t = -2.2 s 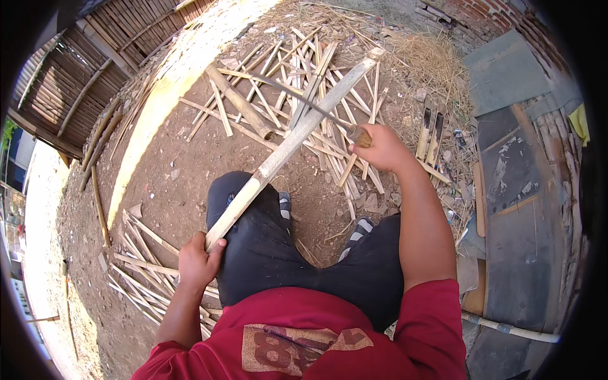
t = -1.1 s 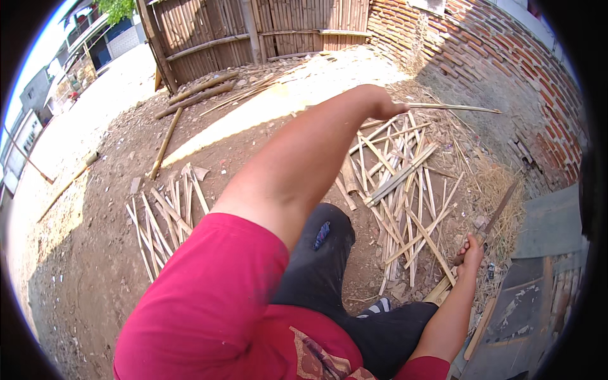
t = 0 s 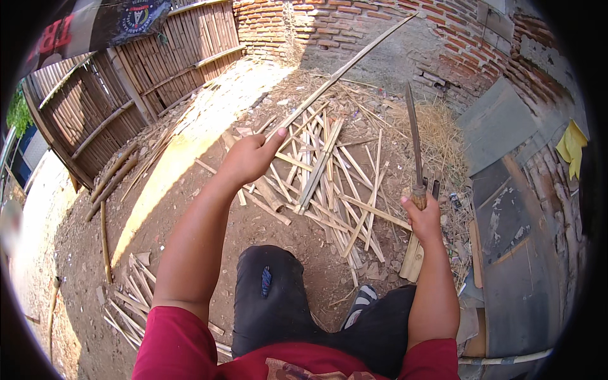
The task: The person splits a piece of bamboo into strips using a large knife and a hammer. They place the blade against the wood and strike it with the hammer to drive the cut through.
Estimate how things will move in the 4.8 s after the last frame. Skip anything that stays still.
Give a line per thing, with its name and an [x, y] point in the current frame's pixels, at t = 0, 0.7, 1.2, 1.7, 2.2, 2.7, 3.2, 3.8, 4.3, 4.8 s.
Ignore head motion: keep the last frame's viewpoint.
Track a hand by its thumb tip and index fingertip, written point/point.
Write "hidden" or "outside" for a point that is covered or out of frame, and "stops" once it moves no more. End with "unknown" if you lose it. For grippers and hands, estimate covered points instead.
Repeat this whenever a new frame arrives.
wide bamboo slat: [331, 81] [346, 169] [333, 190] [325, 205] [330, 218] [328, 229] [328, 229] [328, 230] [330, 233] [325, 232]
large wooden-handled knife: [417, 152] [337, 202] [346, 174] [357, 178] [349, 194] [364, 196] [385, 177] [375, 178] [379, 178] [359, 199]
left hand: [285, 130]/[264, 157] [265, 241]/[246, 244] [245, 264]/[218, 263] [238, 267]/[215, 261] [249, 283]/[225, 277] [251, 312]/[229, 316] [251, 307]/[230, 310] [249, 306]/[227, 310] [252, 308]/[232, 306] [251, 307]/[233, 308]
right hand: [403, 199]/[407, 199] [374, 236]/[382, 224] [369, 213]/[376, 205] [380, 218]/[389, 210] [379, 236]/[385, 225] [389, 236]/[394, 226] [392, 222]/[398, 205] [395, 224]/[401, 213] [402, 220]/[407, 209] [386, 234]/[389, 225]

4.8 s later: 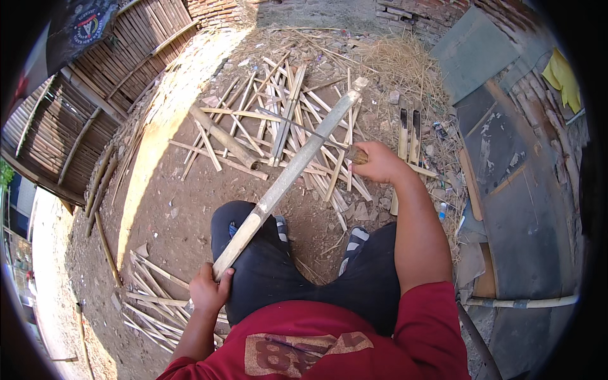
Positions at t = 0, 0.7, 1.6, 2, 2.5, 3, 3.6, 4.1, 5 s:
large wooden-handled knife: [313, 134] [281, 176] [338, 110] [275, 190] [272, 200] [293, 148] [290, 150] [336, 105] [272, 192]
right hand: [351, 166]/[354, 156] [333, 190]/[334, 178] [361, 153]/[368, 140] [327, 203]/[328, 187] [326, 204]/[320, 187] [337, 182]/[338, 164] [337, 184]/[335, 163] [358, 154]/[362, 139] [324, 195]/[322, 181]

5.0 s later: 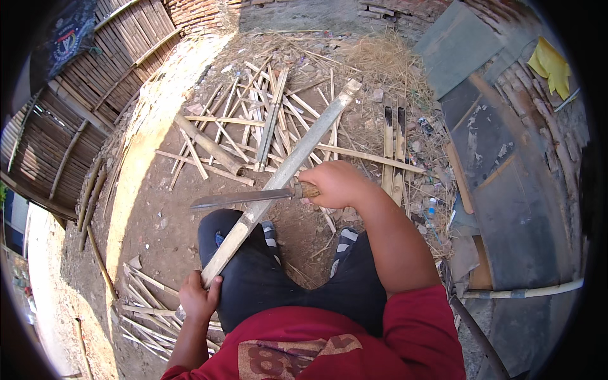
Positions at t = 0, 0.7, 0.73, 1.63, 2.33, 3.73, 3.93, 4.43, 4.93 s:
wide bamboo slat: [278, 180] [281, 204] [280, 205] [269, 194] [265, 187] [258, 180] [260, 181] stops
large wooden-handled knife: [261, 196] [288, 154] [288, 154] [284, 150] [250, 211] [235, 223] [284, 137] [256, 180] [248, 214]
left hand: [219, 278]/[202, 280] [213, 278]/[193, 278] [213, 279]/[195, 281] [217, 288]/[210, 290] stops
right hand: [314, 198]/[312, 183] [336, 176]/[342, 165] [337, 176]/[342, 165] [324, 182]/[326, 167] [306, 201]/[299, 186] [292, 208]/[285, 201] [323, 169]/[322, 160] [309, 184]/[308, 175] [306, 198]/[305, 188]

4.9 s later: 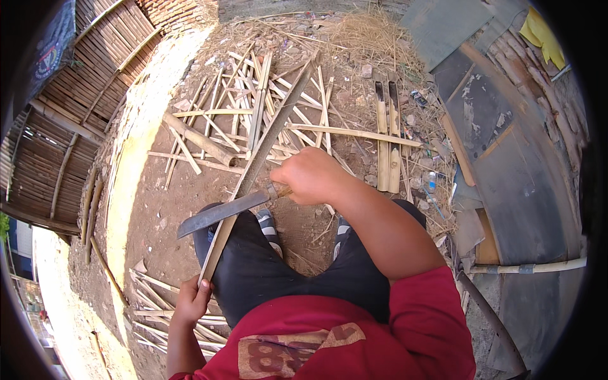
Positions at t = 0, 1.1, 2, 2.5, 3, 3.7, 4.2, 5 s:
wide bamboo slat: [252, 168] [254, 167] [249, 175] [254, 173] [241, 173] [248, 160] [252, 109] [247, 92]
large wooden-handled knife: [237, 206] [246, 180] [302, 85] [328, 74] [282, 86] [243, 109] [272, 77] outside
left hand: [207, 278]/[211, 289] [216, 282]/[214, 284] [218, 281]/[214, 283] [218, 281]/[214, 281] [180, 239]/[164, 231] [203, 170]/[176, 158] [178, 139]/[136, 113] [240, 78]/[231, 71]
right hand: [296, 183]/[293, 172] [306, 165]/[299, 148] [333, 128]/[337, 114] [348, 119]/[356, 104] [310, 137]/[315, 122] [284, 171]/[283, 151] [280, 145]/[285, 128] [330, 56]/[334, 53]

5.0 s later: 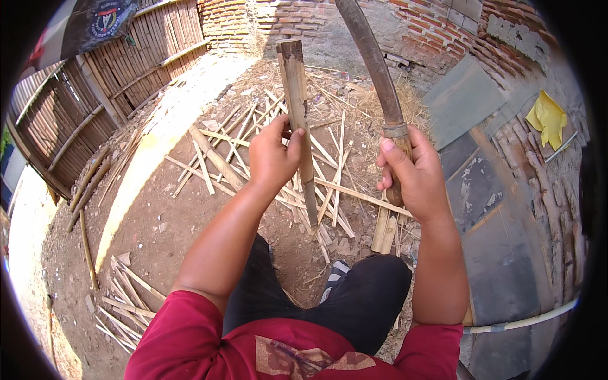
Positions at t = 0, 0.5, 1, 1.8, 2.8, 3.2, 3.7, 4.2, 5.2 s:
wide bamboo slat: [302, 142] [320, 148] [323, 149] [313, 184] [292, 149] [286, 140] [292, 146] [300, 165] [319, 149]
large wooden-handled knife: [384, 87] [377, 91] [381, 88] [330, 96] [220, 92] [206, 76] [226, 91] [197, 88] [247, 72]
left hand: [301, 130]/[295, 121] [320, 138]/[314, 129] [325, 138]/[318, 127] [340, 137]/[329, 156] [204, 124]/[212, 136] [197, 95]/[187, 121] [216, 111]/[202, 136] [205, 122]/[193, 121] [218, 129]/[211, 120]
right hand: [381, 142]/[379, 137] [386, 126]/[383, 137] [393, 128]/[391, 140] [328, 144]/[371, 110] [277, 131]/[277, 122] [273, 119]/[274, 115] [277, 135]/[291, 123] [429, 235]/[436, 230] [389, 287]/[394, 290]

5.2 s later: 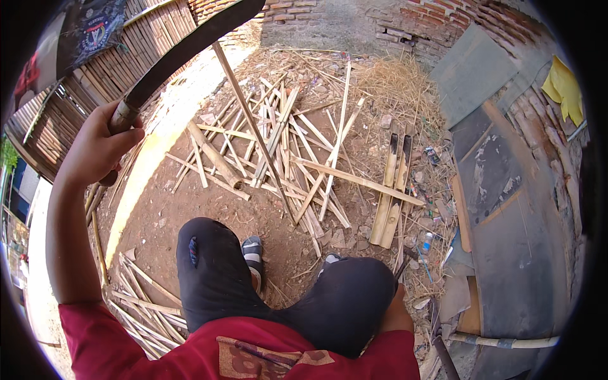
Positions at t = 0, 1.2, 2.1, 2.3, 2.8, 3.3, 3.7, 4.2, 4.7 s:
wide bamboo slat: [257, 135] [226, 158] [224, 156] [222, 156] [226, 161] stops
large wooden-handled knife: [160, 73] [171, 79] [174, 80] [174, 81] [180, 84] stops
dark-handled hammer: [400, 273] outside outside outside outside hidden hidden outside [345, 10]
left hand: [139, 134]/[134, 127] [138, 137]/[141, 127] [143, 133]/[149, 121] [145, 131]/[149, 119] [149, 132]/[154, 121] stops
right hand: [392, 284]/[398, 287] [511, 64]/[481, 76] outside outside/[390, 33] outside/[410, 25] unknown

